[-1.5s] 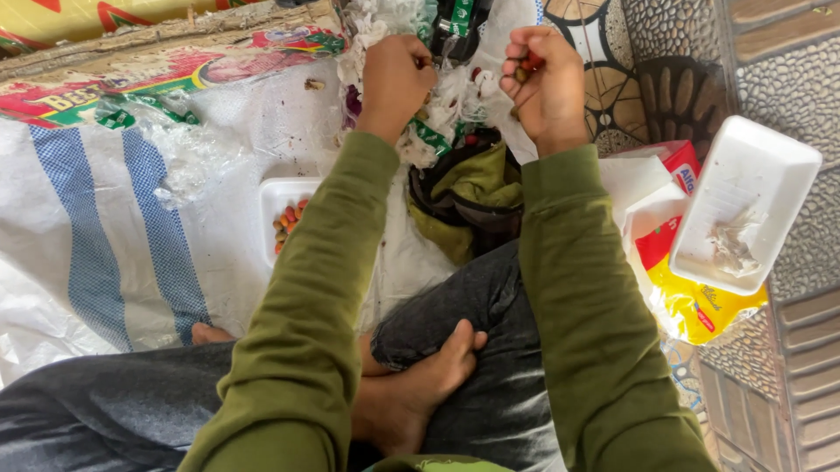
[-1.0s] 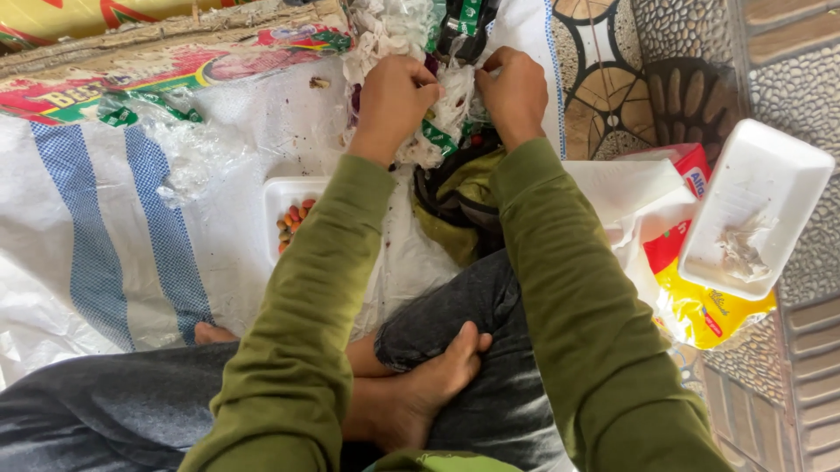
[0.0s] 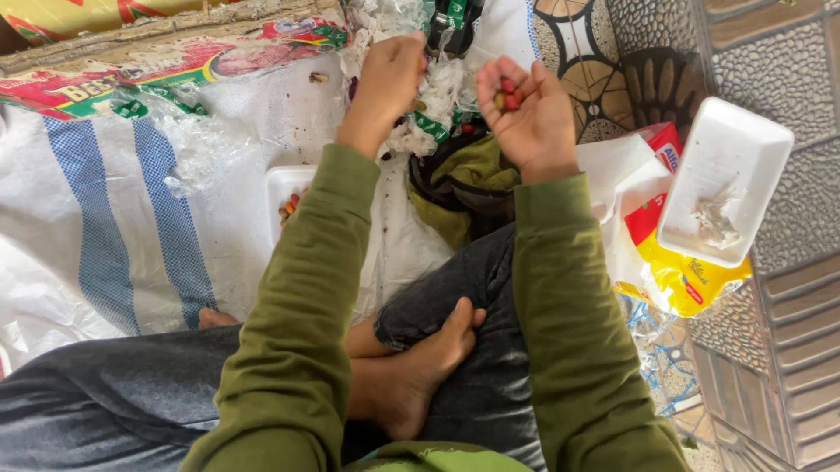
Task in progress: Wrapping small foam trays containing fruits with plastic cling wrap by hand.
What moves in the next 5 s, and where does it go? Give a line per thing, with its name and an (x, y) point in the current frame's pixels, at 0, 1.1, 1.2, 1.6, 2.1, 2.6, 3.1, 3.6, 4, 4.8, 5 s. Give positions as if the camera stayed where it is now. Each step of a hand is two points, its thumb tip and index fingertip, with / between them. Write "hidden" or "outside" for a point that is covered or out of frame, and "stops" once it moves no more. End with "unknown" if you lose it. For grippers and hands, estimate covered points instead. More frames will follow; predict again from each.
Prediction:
handful of small red and orange fruits: (508, 96) hidden hidden (504, 108) (559, 74) (633, 67) (700, 47) (675, 35) (672, 37) (661, 43) (652, 46)
crumpled wrap scraps with green label: (432, 121) (432, 119) (427, 116) (411, 113) (417, 111) stops
loose red and green fruits: hidden (515, 100) (515, 100) (515, 100) (515, 100) (515, 100) (515, 100) hidden hidden hidden (519, 65)
left hand: (421, 40)/(424, 71) (412, 85)/(404, 87) (401, 74)/(398, 86) (408, 139)/(428, 121) (442, 92)/(443, 77) (522, 104)/(535, 92) (515, 124)/(509, 124) (543, 94)/(548, 81) (543, 99)/(546, 96) (542, 102)/(560, 94) (559, 64)/(576, 45)
right hand: (538, 64)/(504, 60) (465, 124)/(477, 119) (467, 119)/(476, 120) (498, 81)/(486, 75) (592, 45)/(570, 17) (673, 21)/(658, 39) (749, 2)/(734, 18) outside outside (716, 6)/outside (700, 9)/outside

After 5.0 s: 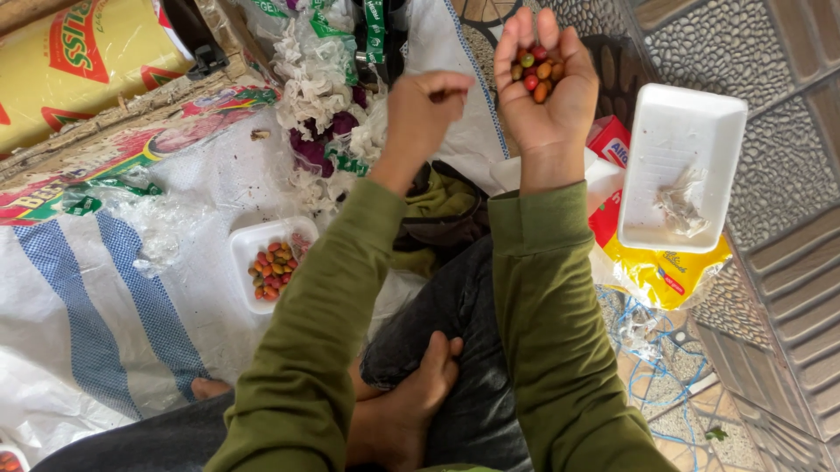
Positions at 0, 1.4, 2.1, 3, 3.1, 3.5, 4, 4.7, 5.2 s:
handful of small red and orange fruits: (537, 72) (488, 83) (483, 83) (468, 84) (471, 84) (470, 83) (471, 84) (472, 87) (587, 60)
crumpled wrap scraps with green label: (350, 157) (350, 157) (350, 157) (395, 145) (395, 140) (357, 158) (357, 158) (349, 140) (337, 148)
left hand: (460, 101)/(470, 81) (407, 137)/(413, 125) (413, 124)/(417, 124) (387, 166)/(375, 115) (382, 177)/(380, 136) (416, 196)/(413, 190) (387, 187)/(388, 188) (384, 177)/(345, 123) (458, 244)/(451, 210)
right hand: (572, 31)/(545, 16) (500, 41)/(488, 48) (495, 41)/(480, 48) (475, 42)/(458, 45) (477, 41)/(462, 44) (475, 43)/(460, 40) (475, 45)/(462, 43) (477, 47)/(465, 45) (596, 37)/(597, 45)

